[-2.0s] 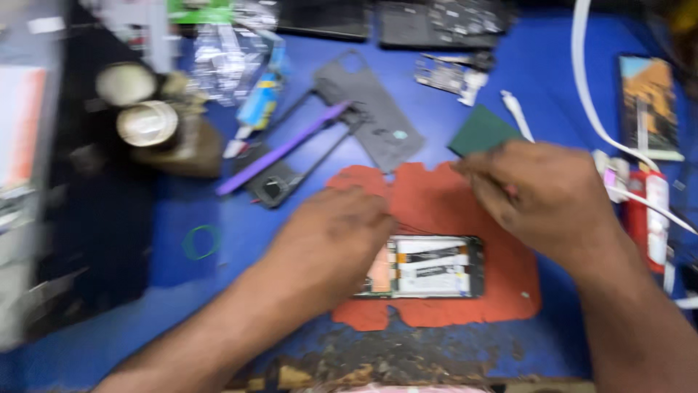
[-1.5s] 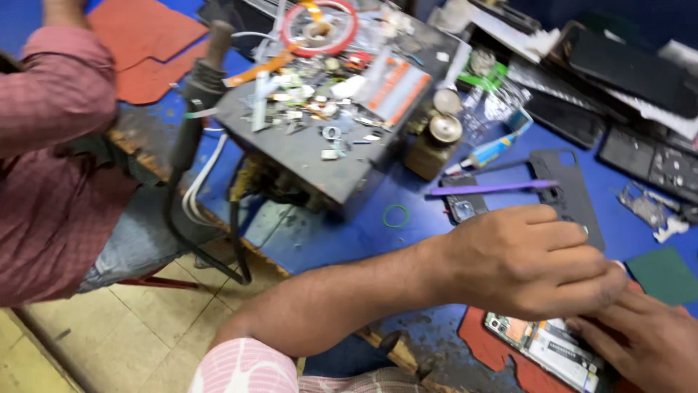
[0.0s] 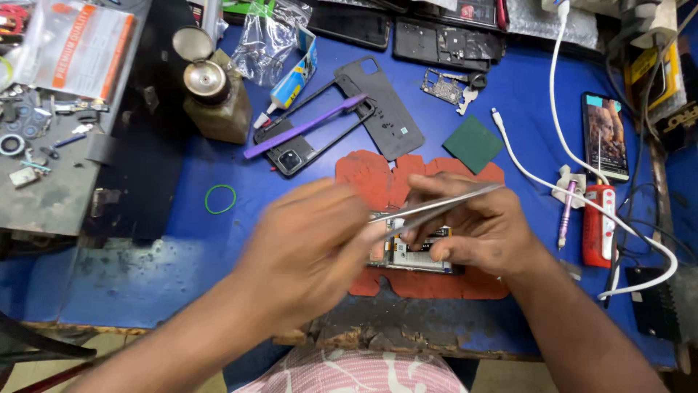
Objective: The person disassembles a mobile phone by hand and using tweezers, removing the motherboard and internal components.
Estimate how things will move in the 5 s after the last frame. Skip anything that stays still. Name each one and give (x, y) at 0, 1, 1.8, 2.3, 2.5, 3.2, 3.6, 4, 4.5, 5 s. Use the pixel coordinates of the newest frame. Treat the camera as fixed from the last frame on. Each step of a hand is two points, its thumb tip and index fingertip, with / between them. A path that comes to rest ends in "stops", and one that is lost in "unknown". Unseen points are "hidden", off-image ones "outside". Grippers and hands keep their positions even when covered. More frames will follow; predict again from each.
metal tweezers: (434, 206) (451, 250) (436, 241) (432, 245) (431, 245) (432, 245) (431, 248) (429, 251) (424, 283) (425, 283)
left hand: (386, 232)/(368, 236) (330, 274)/(335, 263) (308, 280)/(320, 254) (308, 290)/(326, 263) (309, 290)/(325, 266) (303, 288)/(325, 263) (302, 289)/(325, 265) (300, 288)/(320, 268) stops
right hand: (434, 246)/(420, 191) (395, 254)/(401, 242) (378, 254)/(386, 241) (377, 253)/(381, 243) (376, 253)/(380, 243) (376, 253)/(380, 243) (374, 256)/(379, 243) (372, 256)/(376, 243) (363, 273)/(369, 254) (362, 279)/(369, 256)

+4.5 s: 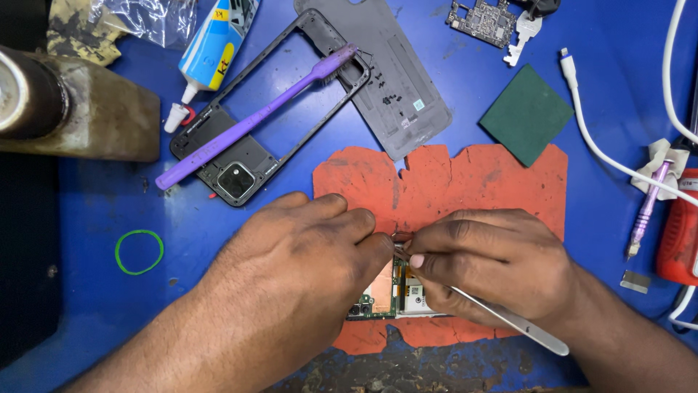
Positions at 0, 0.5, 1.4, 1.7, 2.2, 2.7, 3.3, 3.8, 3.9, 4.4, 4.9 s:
metal tweezers: (485, 305) (487, 305) (486, 299) (486, 295) (486, 289) (487, 290) (485, 293) (488, 287) (486, 287) (496, 275) (544, 214)
left hand: (344, 285)/(369, 266) (349, 288)/(367, 263) (346, 295)/(357, 278) (349, 291)/(362, 272) (338, 295)/(356, 276) (336, 300)/(355, 277) (338, 303)/(361, 276) (338, 302)/(360, 275) (337, 304)/(359, 276) (341, 294)/(363, 276) (365, 295)/(411, 253)
right hand: (415, 281)/(425, 262) (413, 287)/(425, 265) (413, 282)/(427, 263) (417, 285)/(429, 264) (420, 262)/(427, 257) (420, 265)/(426, 258) (415, 283)/(424, 264) (420, 266)/(429, 258) (421, 265)/(427, 257) (427, 265)/(441, 257) (468, 218)/(476, 207)

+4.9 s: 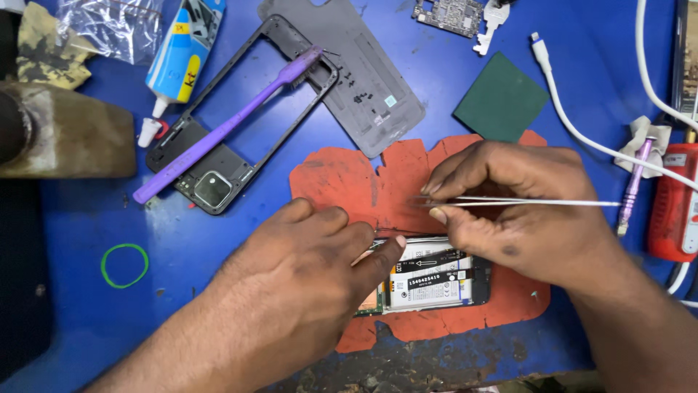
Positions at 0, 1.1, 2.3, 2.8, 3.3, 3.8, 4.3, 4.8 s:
metal tweezers: (515, 202) (502, 197) (471, 234) (468, 246) (469, 252) (471, 259) stops
left hand: (346, 295)/(390, 250) (365, 278)/(388, 241) (329, 294)/(347, 274) (334, 298)/(351, 270) (340, 303)/(356, 269) (339, 305)/(357, 268) (341, 304)/(357, 262) (348, 304)/(351, 269)
right hand: (443, 211)/(449, 200) (445, 227)/(443, 211) (418, 251)/(419, 239) (410, 254)/(418, 243) stops

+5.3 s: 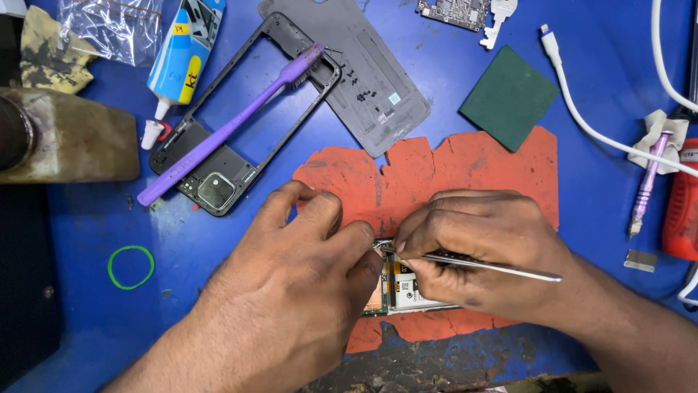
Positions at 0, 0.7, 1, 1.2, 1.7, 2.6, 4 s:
metal tweezers: (474, 264) (580, 200) (598, 199) (570, 192) (537, 210) (544, 258) (535, 247)
left hand: (350, 308)/(354, 270) (358, 293)/(374, 270) (383, 306)/(421, 234) (401, 316)/(412, 233) (384, 338)/(405, 234) (372, 350)/(377, 229) (367, 340)/(372, 245)
right hand: (409, 267)/(416, 252) (482, 197)/(495, 189) (497, 216)/(508, 198) (509, 239)/(497, 218) (491, 251)/(489, 236) (509, 229)/(483, 220) (540, 256)/(479, 227)

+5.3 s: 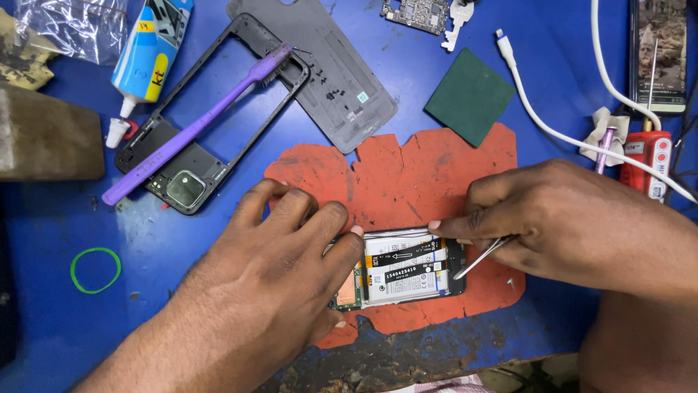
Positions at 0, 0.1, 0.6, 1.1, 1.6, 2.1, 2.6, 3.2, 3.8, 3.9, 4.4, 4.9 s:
metal tweezers: (498, 243) (498, 246) (507, 249) (497, 257) (473, 282) (443, 291) (416, 298) (407, 302) (404, 300) (402, 301) (395, 305) (395, 301)
left hand: (348, 340)/(346, 247) (347, 339)/(346, 247) (346, 339)/(347, 246) (348, 341)/(344, 248) (345, 338)/(345, 247) (329, 327)/(337, 251) (327, 320)/(337, 254) (326, 322)/(338, 257) (330, 317)/(336, 258) (330, 319)/(335, 258) (334, 313)/(334, 260) (324, 320)/(332, 251)
right hand: (497, 259)/(443, 236) (502, 259)/(443, 236) (512, 260)/(457, 233) (499, 258)/(451, 235) (487, 281)/(447, 234) (453, 283)/(425, 243) (438, 283)/(412, 243) (429, 286)/(409, 246) (412, 289)/(389, 242) (412, 288)/(386, 244) (411, 288)/(383, 243) (395, 301)/(370, 249)

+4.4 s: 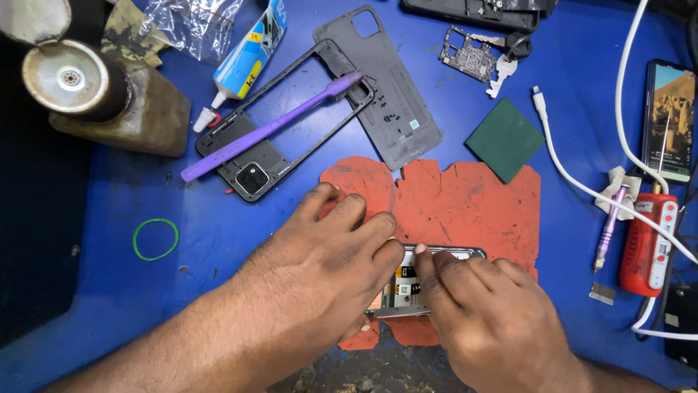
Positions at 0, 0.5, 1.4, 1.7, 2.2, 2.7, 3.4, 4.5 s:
metal tweezers: (425, 311) (426, 308) (432, 302) (468, 278) (605, 207) (495, 238) (475, 254) (474, 244)
left hand: (370, 310)/(378, 260) (360, 315)/(376, 252) (354, 313)/(375, 247) (360, 335)/(377, 244) (368, 306)/(392, 253) (365, 288)/(386, 256) (360, 287)/(374, 262) (358, 282)/(360, 269)
right hand: (441, 298)/(422, 253) (424, 309)/(410, 255) (424, 306)/(403, 257) (467, 274)/(424, 240) (658, 171)/(532, 212) (448, 254)/(451, 245) (438, 266)/(443, 257) (437, 256)/(439, 247)

